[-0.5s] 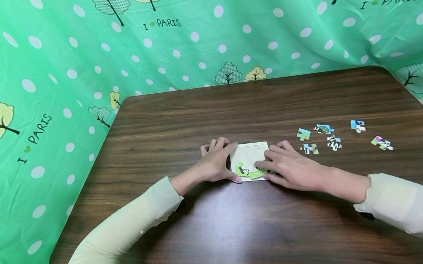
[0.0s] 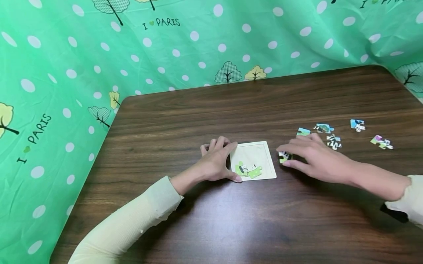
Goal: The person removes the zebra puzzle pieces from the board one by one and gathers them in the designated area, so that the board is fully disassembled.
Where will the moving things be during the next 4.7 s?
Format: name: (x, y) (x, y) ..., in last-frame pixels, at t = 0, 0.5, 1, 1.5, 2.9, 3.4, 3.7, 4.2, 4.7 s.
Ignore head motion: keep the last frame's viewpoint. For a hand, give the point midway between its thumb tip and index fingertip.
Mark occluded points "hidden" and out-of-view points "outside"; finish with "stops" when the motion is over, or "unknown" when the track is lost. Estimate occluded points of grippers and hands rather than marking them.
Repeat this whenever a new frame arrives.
green corner puzzle piece with zebra stripes: (284, 157) (315, 166) stops
wide green puzzle piece with zebra legs: (254, 172) (254, 172) (254, 172) (255, 173) (327, 156) (342, 162) stops
green corner puzzle piece with black patch: (241, 169) (241, 169) (241, 169) (241, 169) (241, 169) (241, 169) (241, 169) (246, 172) (264, 170)
right hand: (288, 160) (317, 165) (265, 171) (262, 177) (334, 161) (341, 161) (288, 159) (253, 176) (266, 176)

